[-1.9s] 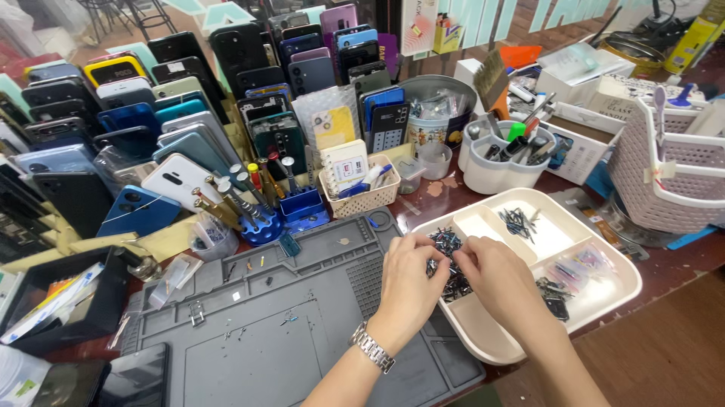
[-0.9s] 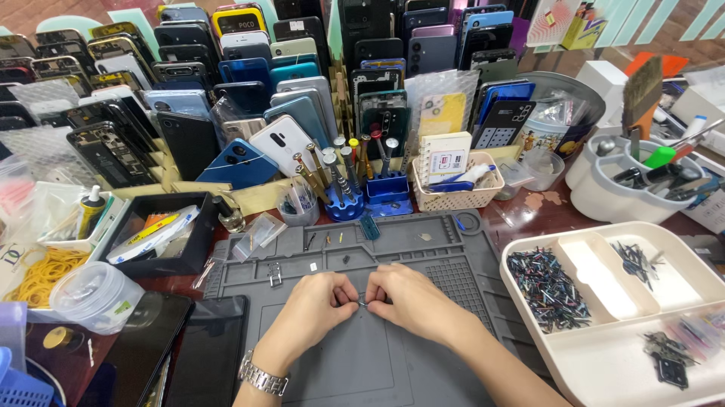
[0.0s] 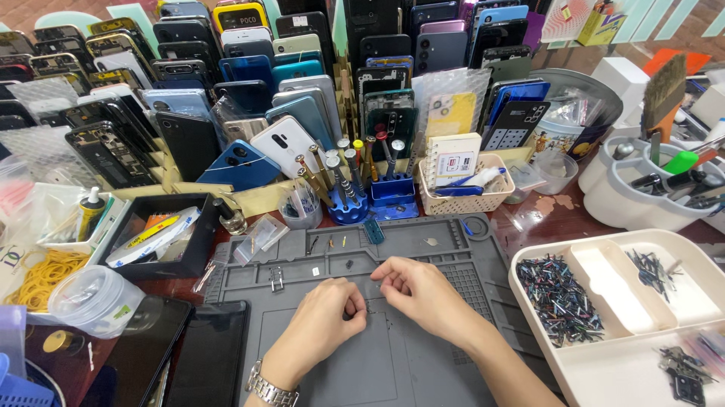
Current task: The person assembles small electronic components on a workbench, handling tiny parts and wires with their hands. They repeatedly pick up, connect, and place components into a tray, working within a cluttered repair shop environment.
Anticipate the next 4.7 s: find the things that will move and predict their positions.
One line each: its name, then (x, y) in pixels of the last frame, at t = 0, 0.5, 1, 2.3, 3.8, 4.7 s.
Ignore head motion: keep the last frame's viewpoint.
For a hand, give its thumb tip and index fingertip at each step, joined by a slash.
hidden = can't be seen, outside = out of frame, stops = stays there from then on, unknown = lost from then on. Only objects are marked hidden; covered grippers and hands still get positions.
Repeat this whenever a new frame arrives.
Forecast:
left hand: (362, 315)/(354, 313) (368, 270)/(374, 274) (359, 304)/(353, 304) (517, 266)/(515, 265) (333, 246)/(338, 248) (335, 247)/(336, 252)
right hand: (385, 291)/(380, 281) (380, 270)/(372, 266) (384, 266)/(384, 267) (524, 270)/(520, 263) (370, 303)/(370, 299) (382, 293)/(378, 288)

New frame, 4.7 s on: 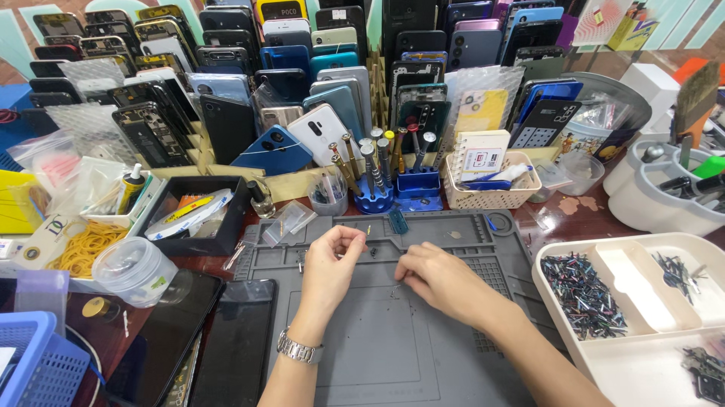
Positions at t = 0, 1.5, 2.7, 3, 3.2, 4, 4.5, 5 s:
left hand: (363, 236)/(363, 241) (373, 274)/(370, 271) (622, 312)/(614, 309) (619, 271)/(619, 269) (612, 263)/(614, 261) (433, 247)/(435, 243) (390, 237)/(395, 233) (387, 237)/(393, 234)
right hand: (408, 282)/(404, 277) (402, 290)/(404, 281) (641, 304)/(641, 298) (632, 266)/(628, 256) (628, 264)/(621, 259) (466, 281)/(457, 275) (444, 293)/(415, 275) (431, 294)/(409, 291)

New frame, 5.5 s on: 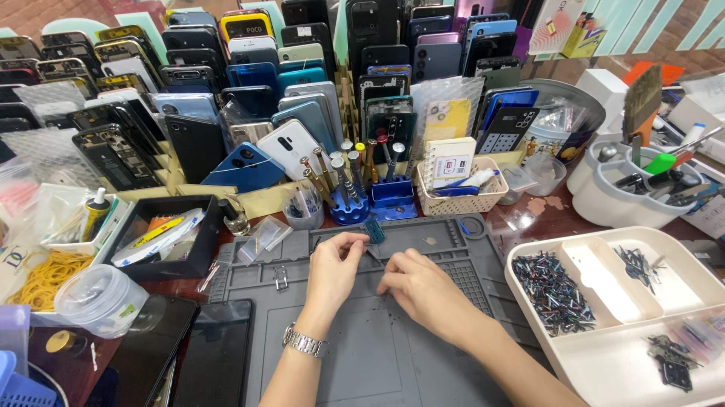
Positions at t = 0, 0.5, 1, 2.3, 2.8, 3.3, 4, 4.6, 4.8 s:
left hand: (360, 241)/(366, 238) (359, 240)/(364, 237) (357, 239)/(362, 236) (360, 241)/(365, 238) (408, 270)/(401, 280) (648, 256)/(638, 248) outside outside outside
right hand: (397, 296)/(387, 294) (393, 298)/(383, 297) (394, 293)/(400, 287) (413, 299)/(393, 302) (426, 276)/(423, 270) (673, 254)/(661, 238) outside outside outside

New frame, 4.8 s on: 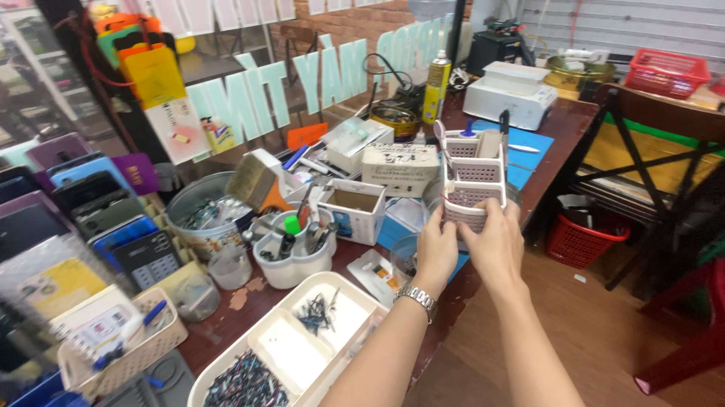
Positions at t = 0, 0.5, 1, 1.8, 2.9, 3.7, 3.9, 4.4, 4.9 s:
clear round plastic dish: (409, 256) (409, 256) (409, 256) (422, 261) outside outside outside outside outside
round metal magnet covered in screws: hidden hidden (429, 261) (425, 262) (198, 389) outside outside outside outside
left hand: (448, 222)/(445, 203) (456, 225)/(447, 199) (412, 232)/(410, 227) (390, 253)/(391, 241) (136, 384)/(142, 359) outside outside outside outside
right hand: (460, 223)/(482, 210) (461, 216)/(482, 199) (461, 213)/(485, 181) (441, 249)/(448, 244) (226, 356)/(239, 349) outside outside outside outside

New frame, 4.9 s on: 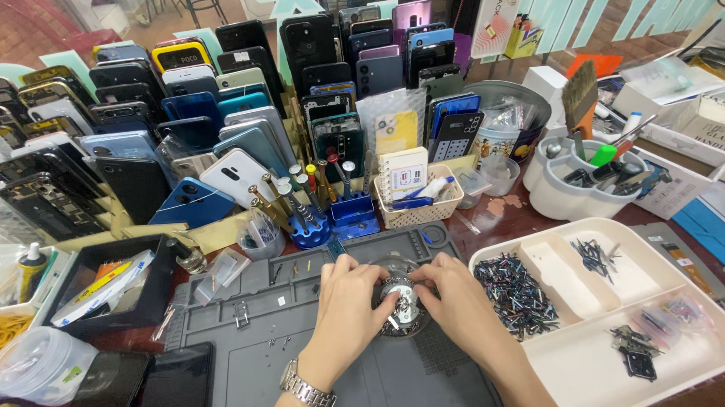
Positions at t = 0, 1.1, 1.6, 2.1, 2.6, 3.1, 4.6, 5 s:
round metal magnet covered in screws: (401, 302) (390, 280) (391, 285) (390, 290) (390, 293) (390, 291) (395, 295) (400, 293)
left hand: (397, 297)/(386, 279) (389, 289)/(389, 267) (387, 286)/(390, 269) (392, 295)/(389, 276) (393, 297)/(384, 283) (392, 296)/(392, 280) (398, 297)/(396, 267) (403, 297)/(404, 275)
right hand: (417, 290)/(416, 279) (403, 283)/(406, 263) (402, 272)/(406, 272) (400, 275)/(399, 278) (400, 279)/(404, 284) (406, 271)/(403, 269) (407, 281)/(410, 280) (419, 265)/(418, 266)

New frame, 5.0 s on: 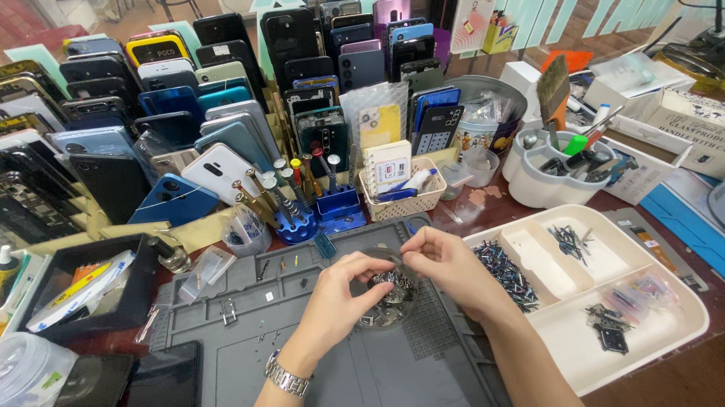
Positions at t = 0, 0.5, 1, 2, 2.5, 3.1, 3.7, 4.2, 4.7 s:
round metal magnet covered in screws: (389, 285) (403, 269) (443, 263) (360, 265) (356, 258) (381, 274) (390, 279) stops
left hand: (391, 288)/(392, 267) (408, 259)/(407, 245) (445, 247)/(447, 238) (346, 248)/(350, 240) (337, 245)/(344, 240) (372, 260)/(370, 250) (493, 260)/(488, 257) (571, 229)/(570, 219) (491, 229)/(483, 217)
right hand: (406, 257)/(405, 257) (518, 236)/(518, 233) (516, 240)/(517, 233) (395, 267)/(391, 254) (388, 295)/(396, 293) (405, 277)/(401, 278) (504, 250)/(497, 245) (593, 245)/(593, 239) (521, 243)/(523, 232)

